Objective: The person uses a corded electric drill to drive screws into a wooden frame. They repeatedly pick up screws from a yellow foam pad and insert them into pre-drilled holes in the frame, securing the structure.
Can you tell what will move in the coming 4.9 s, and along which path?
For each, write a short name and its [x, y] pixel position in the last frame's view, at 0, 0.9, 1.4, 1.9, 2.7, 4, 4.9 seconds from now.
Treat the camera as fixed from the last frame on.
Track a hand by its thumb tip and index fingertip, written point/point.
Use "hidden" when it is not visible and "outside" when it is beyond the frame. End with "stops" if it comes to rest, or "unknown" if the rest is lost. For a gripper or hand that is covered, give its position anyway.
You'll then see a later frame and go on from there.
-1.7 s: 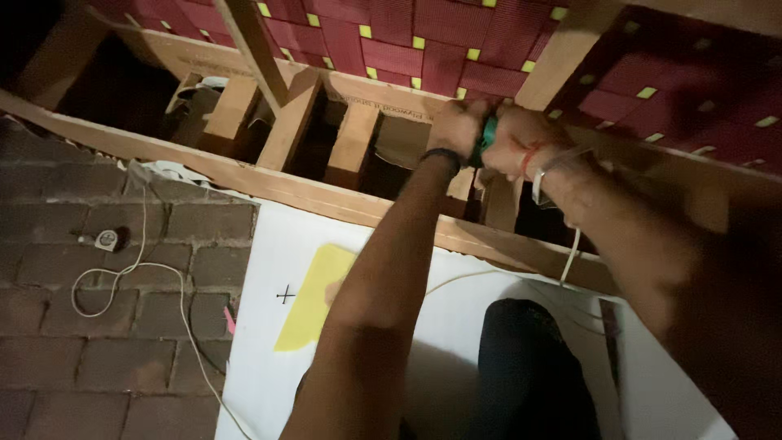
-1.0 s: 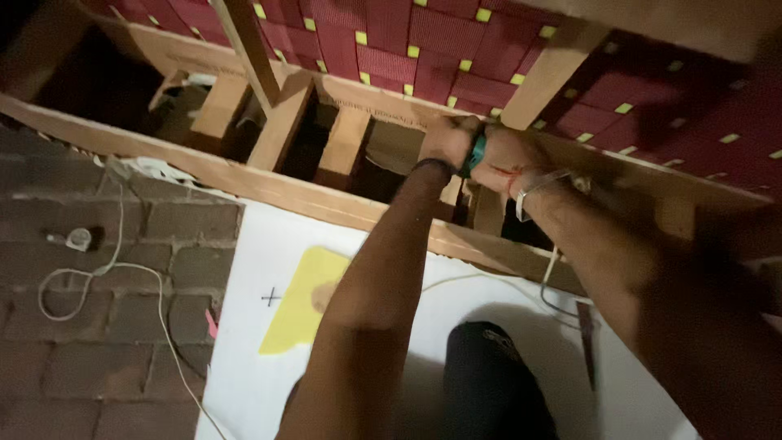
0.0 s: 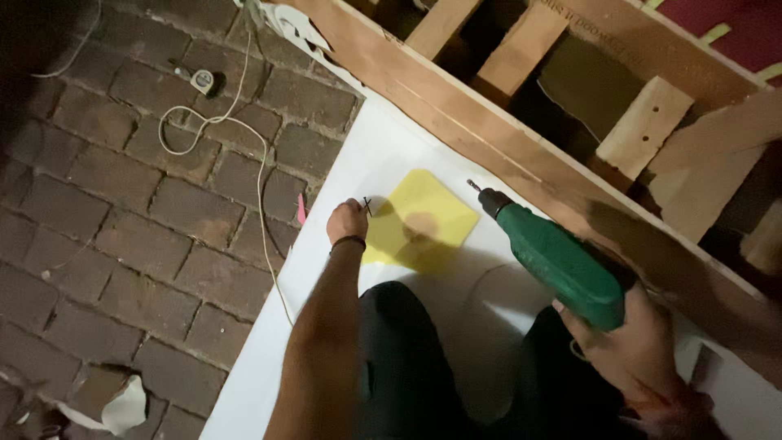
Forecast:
green corded electric drill: [556, 259] [563, 261] [602, 272] [729, 270] [741, 173] [692, 132] [614, 189]
black screw: [364, 205] [400, 236] [459, 212] [624, 166] hidden hidden hidden
left hand: [367, 206]/[360, 209] [397, 243]/[394, 241] [441, 224]/[450, 215] [582, 156]/[593, 157] [619, 162]/[635, 160] [718, 80]/[673, 93] [376, 226]/[367, 231]
right hand: [560, 304]/[583, 286] [554, 302]/[582, 274] [595, 315]/[621, 279] [709, 321]/[745, 287] [749, 218]/outside [709, 156]/[722, 142] [588, 240]/[628, 204]

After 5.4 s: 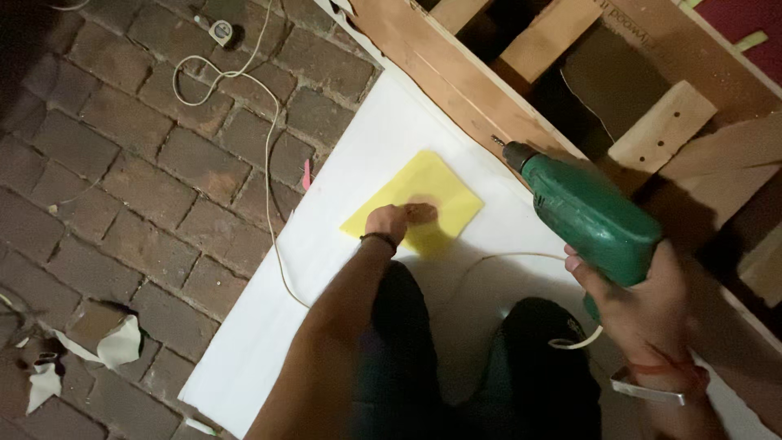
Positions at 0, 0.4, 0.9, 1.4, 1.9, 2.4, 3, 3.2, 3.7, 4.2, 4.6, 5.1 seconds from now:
green corded electric drill: [591, 214] [595, 209] [623, 196] [668, 177] [663, 135] [615, 71] [591, 12] [591, 28] [549, 23] [541, 46] [551, 234] outside
black screw: [394, 203] [411, 209] [413, 168] [538, 65] hidden hidden hidden hidden hidden hidden hidden hidden
left hand: [399, 216]/[407, 209] [410, 209]/[407, 215] [402, 177]/[408, 181] [527, 73]/[550, 66] [540, 86]/[559, 79] [520, 76]/[545, 71] outside outside outside outside/[537, 6] [561, 161]/[572, 173] outside/[776, 439]
right hand: [569, 258]/[594, 235] [576, 254]/[598, 231] [602, 244]/[633, 211] [646, 229]/[669, 201] [668, 184]/[695, 130] [630, 110]/[635, 52] [619, 50]/[628, 17] [611, 58]/[626, 27] [587, 46]/[595, 45] [561, 68]/[566, 45] [558, 292]/[603, 224] outside

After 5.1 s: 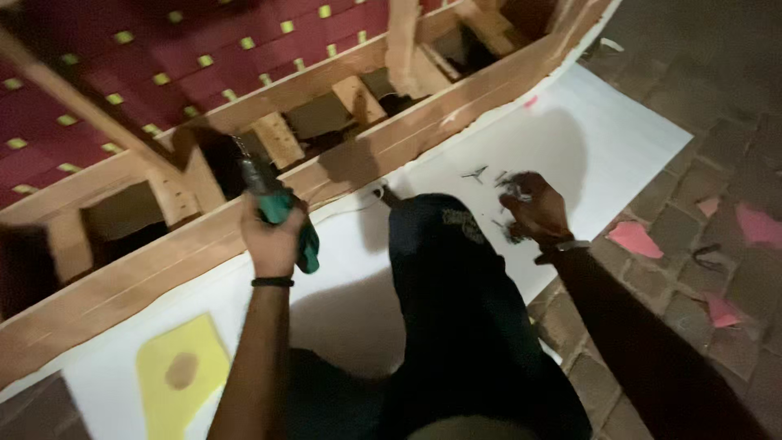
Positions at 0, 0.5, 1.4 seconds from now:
green corded electric drill: [276, 208] [389, 255] [393, 271]
left hand: [298, 211]/[277, 190] [413, 246]/[398, 240] [414, 265]/[401, 254]
right hand: [500, 198]/[518, 176] [514, 220]/[550, 192] [510, 202]/[529, 201]

